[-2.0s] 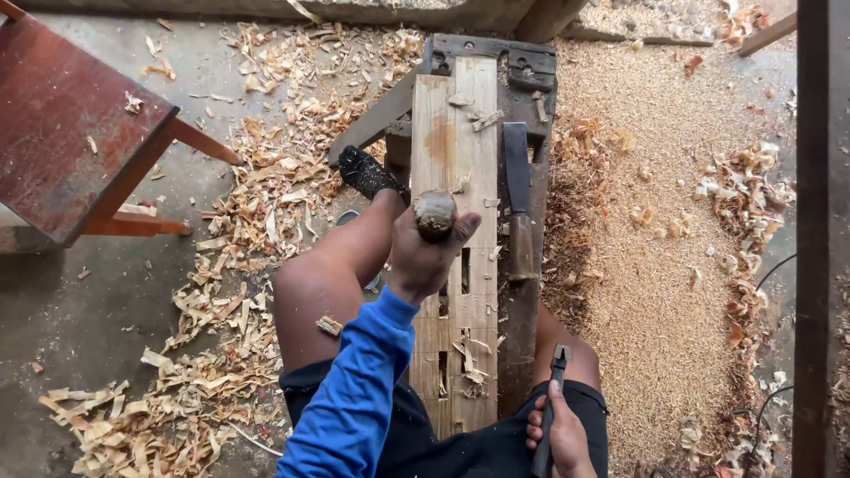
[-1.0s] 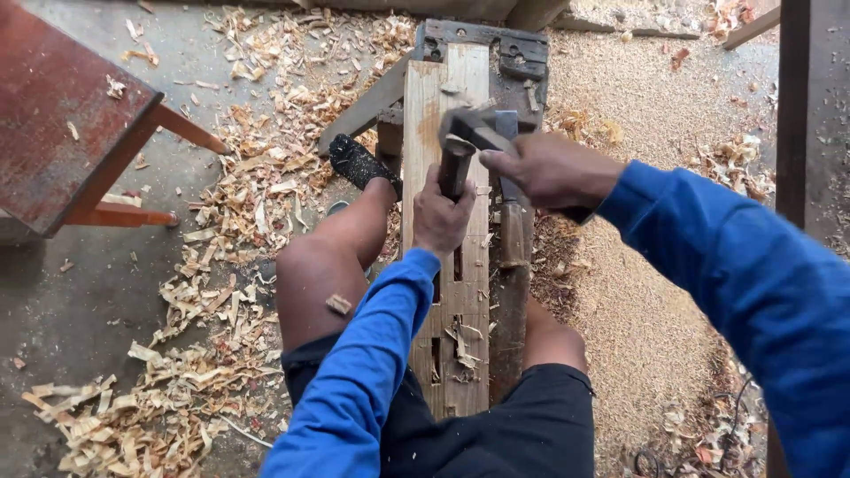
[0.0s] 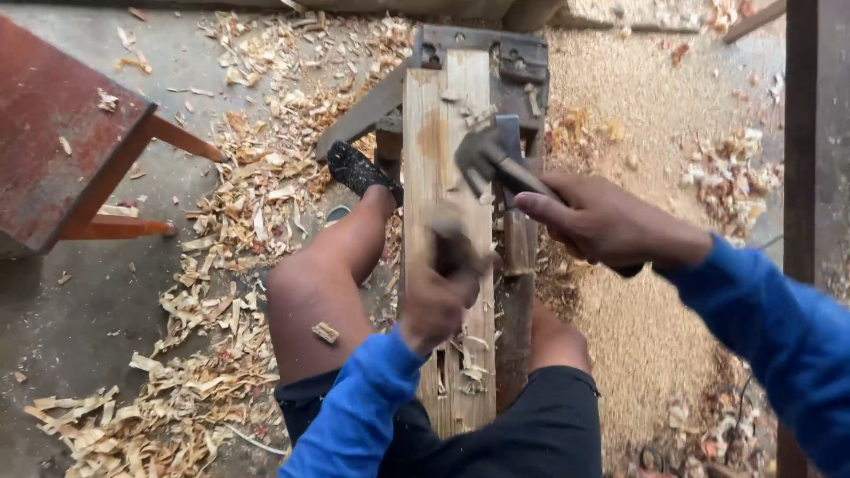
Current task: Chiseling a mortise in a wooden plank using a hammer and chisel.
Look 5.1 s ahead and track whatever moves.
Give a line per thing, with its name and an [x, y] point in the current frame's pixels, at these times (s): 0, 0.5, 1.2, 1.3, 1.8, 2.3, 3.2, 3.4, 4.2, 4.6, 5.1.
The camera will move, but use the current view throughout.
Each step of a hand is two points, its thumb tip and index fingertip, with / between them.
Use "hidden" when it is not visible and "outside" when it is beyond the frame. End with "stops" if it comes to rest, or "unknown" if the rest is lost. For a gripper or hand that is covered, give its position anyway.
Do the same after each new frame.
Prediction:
claw hammer with black handle: [525, 183] [577, 339] [554, 323] [580, 344] [553, 398] [541, 381] [527, 388] [523, 386] [617, 401] [617, 444] [583, 434]
narrow chisel with wooden handle: [449, 259] [442, 259] [438, 251] [448, 251] [454, 384] [452, 371] [464, 383] [452, 332] [462, 336] [453, 352] [448, 333]
left hand: [494, 259]/[486, 254] [477, 248]/[463, 257] [477, 264]/[470, 249] [490, 263]/[475, 254] [499, 419]/[480, 412] [492, 397]/[480, 385] [516, 402]/[499, 403] [508, 338]/[488, 333] [519, 345]/[498, 340] [510, 360]/[488, 362] [493, 344]/[482, 337]
right hand: [517, 200]/[538, 220] [577, 345]/[561, 362] [540, 360]/[551, 346] [563, 375]/[559, 370] [548, 405]/[538, 422] [535, 397]/[524, 412] [524, 400]/[514, 415] [521, 398]/[511, 415] [610, 446]/[582, 411] outside/[584, 467] [566, 477]/[569, 428]

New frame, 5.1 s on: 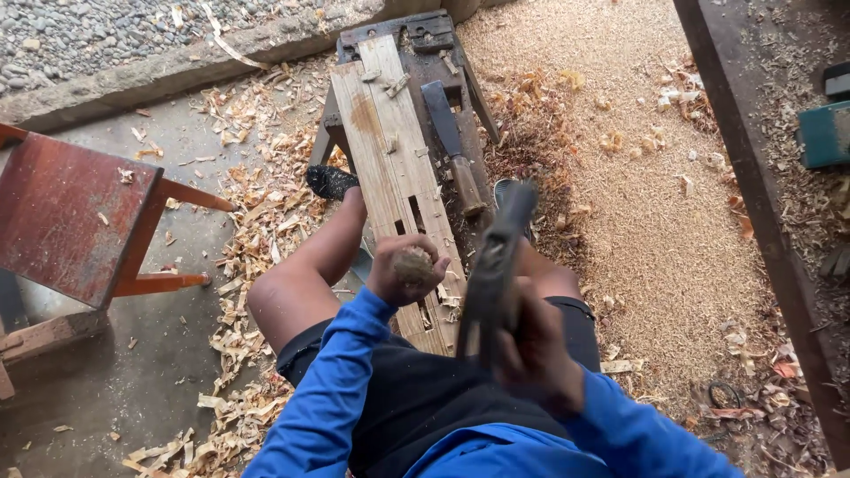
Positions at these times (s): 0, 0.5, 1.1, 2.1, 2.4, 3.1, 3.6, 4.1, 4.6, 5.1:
claw hammer with black handle: [499, 285] [504, 286] [561, 307] [597, 332] [594, 321] [578, 316] [551, 308] [625, 222] [511, 300] [560, 322]
narrow chisel with wooden handle: [410, 270] [405, 231] [284, 210] [488, 299] [491, 312] stops
wide flat chisel with wooden handle: [453, 150] [453, 150] [453, 150] [453, 150] [458, 137] [344, 195] [385, 234] [393, 237] [403, 251] [338, 312]
left hand: [445, 264]/[434, 261] [436, 235]/[430, 243] [373, 262]/[364, 261] [528, 322]/[522, 307] [484, 201]/[498, 177] [370, 171]/[360, 156] [440, 204]/[426, 195] [444, 210]/[435, 207] [444, 224]/[432, 227] [416, 274]/[400, 265]
right hand: [488, 319]/[492, 289] [503, 329]/[516, 318] [552, 335]/[545, 342] [601, 322]/[583, 335] [598, 314]/[579, 327] [583, 311]/[564, 323] [553, 313]/[535, 324] [547, 270]/[530, 234] [503, 321]/[507, 307] [556, 330]/[555, 348]

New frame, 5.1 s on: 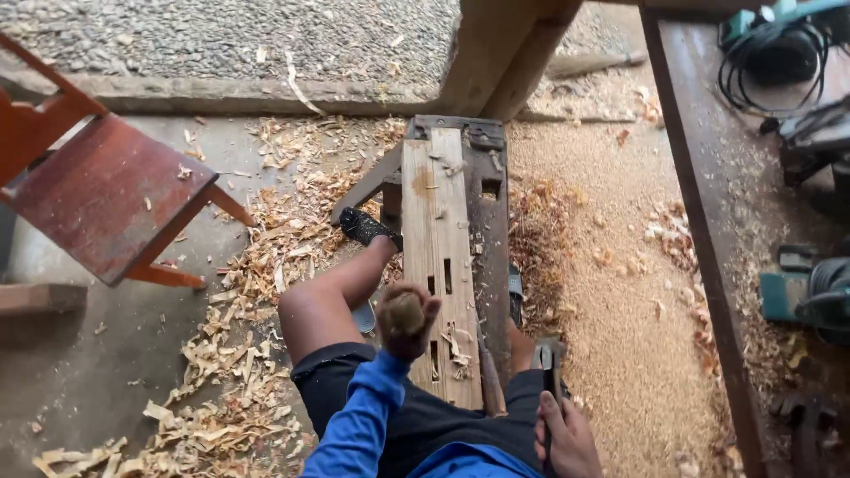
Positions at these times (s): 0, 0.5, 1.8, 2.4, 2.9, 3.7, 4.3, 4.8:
claw hammer with black handle: [551, 392] [550, 379] [482, 289] [505, 299] [553, 362] [522, 334] [450, 269] [441, 286]
wide flat chisel with wooden handle: [408, 316] [407, 278] [435, 295] [391, 291] [473, 278] [409, 294] [401, 277] [409, 293]
left hand: [446, 310]/[432, 298] [456, 267]/[424, 241] [478, 276]/[468, 267] [422, 275]/[428, 270] [511, 277]/[506, 266] [443, 281]/[424, 268] [436, 268]/[413, 253] [456, 261]/[450, 253]
right hand: [547, 398]/[541, 417] [552, 384]/[538, 401] [497, 312]/[506, 298] [500, 336]/[515, 328] [545, 370]/[546, 391] [515, 355]/[507, 346] [456, 306]/[471, 292] [451, 312]/[468, 289]

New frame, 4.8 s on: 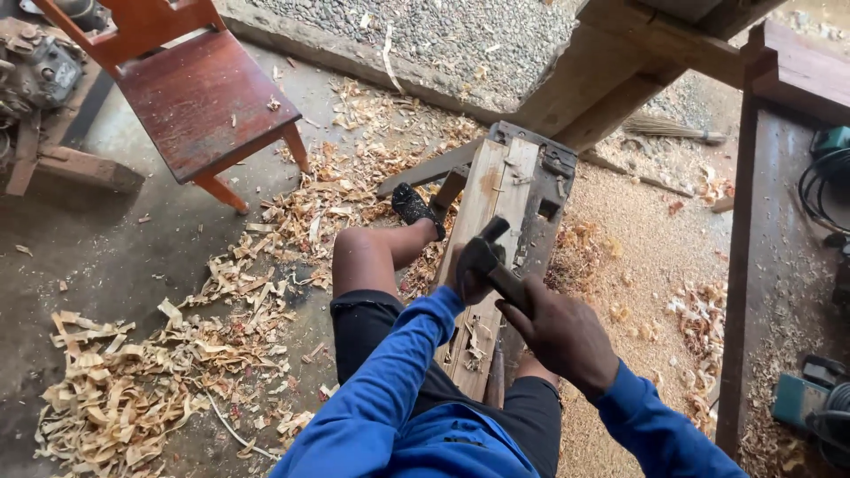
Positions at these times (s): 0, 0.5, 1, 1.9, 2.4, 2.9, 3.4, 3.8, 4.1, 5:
claw hammer with black handle: [502, 279] [523, 275] [559, 270] [587, 358] [604, 319] [540, 295] [548, 299] [563, 303] [540, 301] [662, 400]
wide flat chisel with wooden handle: [469, 276] [475, 273] [454, 267] [453, 264] [471, 263] [480, 263] [480, 275] [488, 275] [445, 259] [474, 265]
left hand: [504, 264]/[501, 255] [516, 277]/[509, 262] [489, 265]/[486, 254] [476, 260]/[464, 246] [492, 265]/[475, 242] [504, 266]/[498, 255] [505, 276]/[497, 273] [513, 279]/[507, 268] [464, 253]/[463, 252] [503, 270]/[495, 255]
right hand: [506, 306]/[526, 290] [524, 317]/[545, 307] [545, 316]/[559, 311] [576, 377]/[564, 378] [581, 349]/[574, 343] [523, 325]/[540, 315] [534, 336]/[547, 321] [533, 326]/[551, 315] [530, 331]/[546, 326] [636, 410]/[622, 405]

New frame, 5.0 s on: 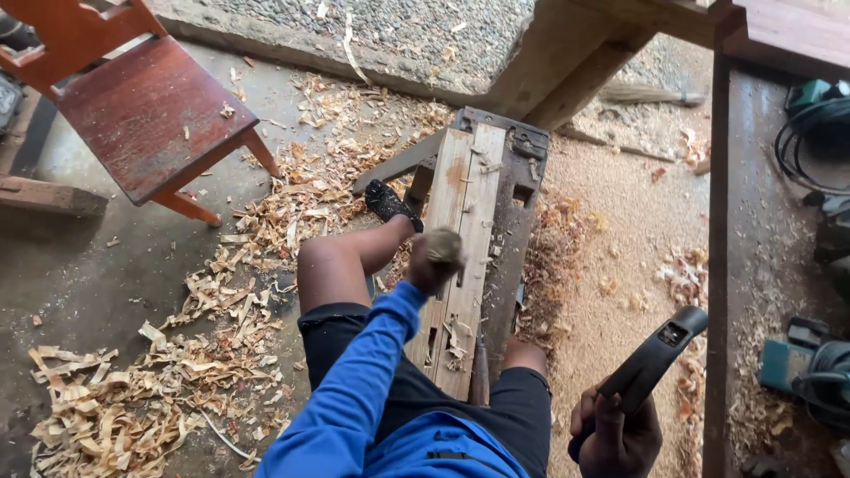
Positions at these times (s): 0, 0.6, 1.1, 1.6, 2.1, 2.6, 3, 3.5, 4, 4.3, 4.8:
claw hammer with black handle: [637, 378] [624, 394] [592, 445] [594, 434] [579, 417] [574, 396] [562, 378] [549, 152] [529, 93] [498, 159] [478, 177]
narrow chisel with wooden handle: [479, 369] [479, 369] [479, 369] [506, 354] [435, 221] [435, 219] [445, 215] [454, 216] [452, 211] [443, 219] [447, 215]
wide flat chisel with wooden handle: [441, 259] [544, 245] [497, 242] stops
left hand: [475, 258]/[466, 244] [570, 319]/[579, 312] [485, 316]/[506, 298] [514, 359]/[525, 346] [458, 208]/[432, 192] [463, 218]/[447, 195] [460, 216]/[465, 201] [485, 211]/[475, 213] [480, 206]/[472, 208] [477, 217]/[468, 225] [478, 201]/[474, 205]
right hand: [612, 392]/[600, 385] [619, 399]/[602, 403] [577, 443]/[568, 456] [584, 437]/[571, 451] [572, 426]/[562, 438] [569, 404]/[559, 421] [558, 386]/[547, 401] [532, 186]/[532, 181] [512, 89]/[518, 116] [491, 168]/[499, 185] [478, 182]/[495, 188]

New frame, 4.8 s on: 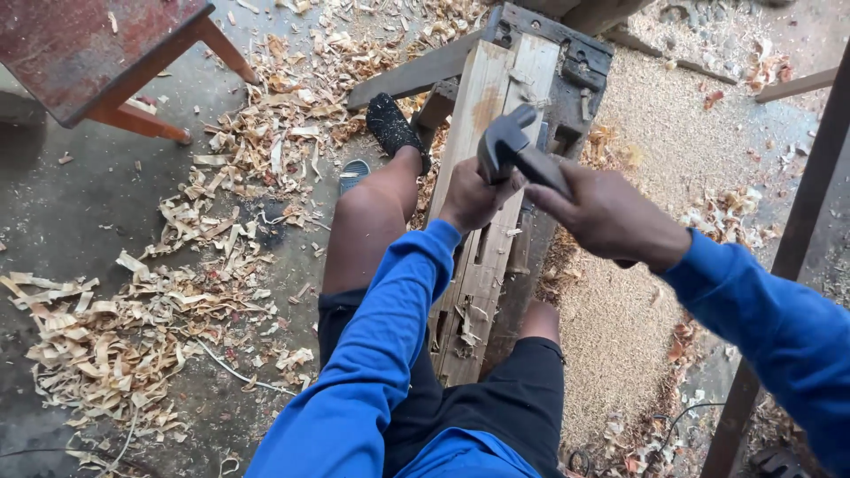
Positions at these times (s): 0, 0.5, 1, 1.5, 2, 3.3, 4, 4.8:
claw hammer with black handle: [538, 167] [546, 147] [567, 192] [675, 64] [637, 46] [617, 94] [621, 28] [549, 144]
narrow chisel with wooden handle: [481, 193] [484, 181] [481, 300] [481, 182] [481, 189] [479, 173] [480, 191] [481, 195]
left hand: [524, 178]/[516, 178] [523, 169]/[513, 173] [513, 292]/[500, 285] [520, 169]/[504, 183] [518, 177]/[506, 185] [521, 154]/[503, 169] [516, 175]/[505, 178] [516, 184]/[507, 183]
right hand: [540, 180]/[558, 182] [547, 149]/[561, 171] [557, 204]/[569, 231] outside/[658, 22] [580, 55]/[583, 63] [605, 123]/[598, 144] [611, 33]/[598, 62] [554, 168]/[574, 173]

